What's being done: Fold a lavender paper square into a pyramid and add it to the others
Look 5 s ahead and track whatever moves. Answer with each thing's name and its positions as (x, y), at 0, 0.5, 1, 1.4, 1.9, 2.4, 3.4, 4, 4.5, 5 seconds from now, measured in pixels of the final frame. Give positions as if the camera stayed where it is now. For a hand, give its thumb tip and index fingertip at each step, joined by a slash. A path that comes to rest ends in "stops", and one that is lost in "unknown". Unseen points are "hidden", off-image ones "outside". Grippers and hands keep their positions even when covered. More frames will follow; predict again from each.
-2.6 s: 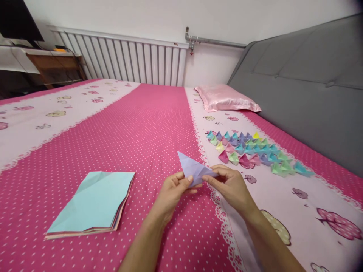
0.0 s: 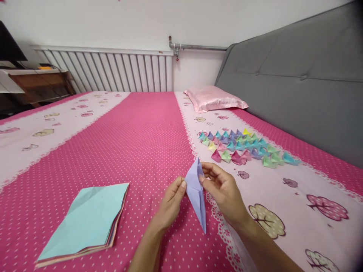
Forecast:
lavender folded paper: (196, 192) (198, 188) (197, 182) (193, 188) (191, 192) (189, 193) (187, 197) (189, 201) outside (213, 271)
left hand: (189, 183)/(192, 191) (190, 183)/(193, 193) (200, 188)/(188, 170) (186, 187)/(189, 173) (184, 195)/(187, 178) (193, 199)/(188, 185) (189, 212)/(180, 193) outside outside outside
right hand: (200, 176)/(195, 164) (191, 187)/(191, 180) (200, 180)/(193, 179) (201, 184)/(189, 174) (202, 193)/(188, 179) (192, 214)/(186, 186) (192, 209)/(194, 189) (201, 206)/(192, 196) outside/(226, 259) outside/(211, 255)

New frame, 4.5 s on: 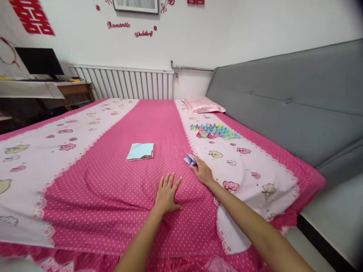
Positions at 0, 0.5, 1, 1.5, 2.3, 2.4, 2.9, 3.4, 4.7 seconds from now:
lavender folded paper: (190, 159) (189, 161) (190, 160) (190, 159) (192, 157) (191, 161) (190, 159) (191, 160) (189, 144)
left hand: (179, 209)/(180, 178) (180, 207)/(181, 177) (183, 203)/(181, 177) (184, 199)/(180, 176) (185, 191)/(181, 174) (185, 192)/(181, 175) (185, 167)/(187, 158) (188, 152)/(187, 158) (187, 143)/(190, 143)
right hand: (193, 165)/(193, 156) (188, 169)/(189, 160) (189, 168)/(189, 159) (188, 167)/(189, 158) (191, 166)/(191, 158) (191, 166)/(191, 159) (191, 168)/(190, 159) (192, 158)/(193, 156) (192, 147)/(189, 143)

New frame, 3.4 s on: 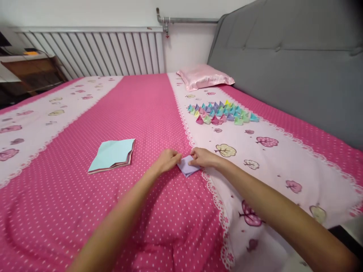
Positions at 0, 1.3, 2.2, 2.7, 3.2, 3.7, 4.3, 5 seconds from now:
lavender folded paper: (188, 165) (183, 141) (186, 143) (186, 142) (185, 145) (184, 145) (183, 146) (180, 151)
left hand: (182, 155)/(181, 164) (180, 139)/(185, 139) (182, 135)/(189, 139) (188, 139)/(190, 141) (188, 142)/(189, 145) (186, 141)/(188, 143) (185, 140)/(186, 145) (181, 136)/(181, 144)
right hand: (190, 162)/(190, 159) (188, 146)/(184, 139) (187, 140)/(191, 140) (188, 139)/(192, 135) (189, 138)/(189, 135) (194, 132)/(192, 132) (185, 142)/(186, 141) (184, 148)/(189, 149)

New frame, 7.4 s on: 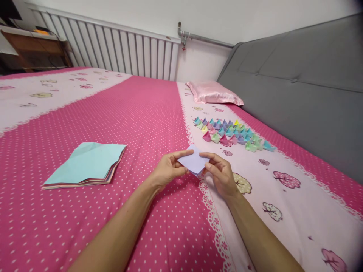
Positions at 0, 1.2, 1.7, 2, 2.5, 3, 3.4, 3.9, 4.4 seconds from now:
left hand: (192, 170)/(193, 151) (191, 172)/(197, 159) (194, 166)/(196, 164) (193, 161)/(196, 159) (192, 156)/(190, 146) (190, 156)/(191, 147) (189, 156)/(188, 146) (193, 166)/(191, 159) (193, 162)/(192, 167)
right hand: (205, 164)/(201, 155) (201, 165)/(198, 159) (200, 165)/(198, 161) (199, 162)/(198, 162) (204, 158)/(209, 155) (204, 158)/(204, 159) (202, 161)/(206, 164) (203, 160)/(207, 155) (196, 166)/(195, 162)

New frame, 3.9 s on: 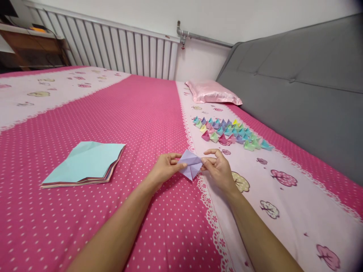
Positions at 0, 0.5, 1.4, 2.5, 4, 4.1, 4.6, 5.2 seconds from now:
lavender folded paper: (190, 164) (187, 163) (187, 166) (185, 167) (197, 169) (196, 168) (190, 162) (193, 157)
left hand: (191, 165)/(189, 158) (192, 161)/(191, 165) (195, 166)/(192, 165) (192, 165)/(190, 169) (194, 163)/(192, 177) (194, 161)/(192, 176) (196, 166)/(192, 166) (186, 161)/(186, 161)
right hand: (202, 158)/(205, 154) (195, 165)/(194, 161) (197, 162)/(196, 158) (195, 164)/(192, 168) (200, 158)/(200, 161) (201, 158)/(201, 161) (198, 161)/(201, 162) (195, 163)/(194, 158)

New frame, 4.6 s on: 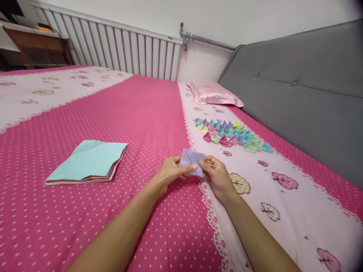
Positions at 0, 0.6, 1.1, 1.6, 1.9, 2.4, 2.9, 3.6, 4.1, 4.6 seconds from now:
left hand: (198, 167)/(194, 166) (188, 161)/(188, 161) (194, 164)/(193, 164) (190, 170)/(197, 167) (189, 168)/(198, 165) (194, 165)/(195, 163) (196, 164)/(195, 165) (195, 164)/(193, 165) (196, 163)/(196, 168) (192, 162)/(195, 160)
right hand: (200, 161)/(203, 163) (197, 163)/(196, 158) (198, 163)/(199, 161) (200, 161)/(201, 168) (199, 163)/(204, 169) (202, 160)/(198, 158) (197, 164)/(195, 160) (198, 165)/(196, 166) (203, 160)/(206, 166) (203, 159)/(203, 158)

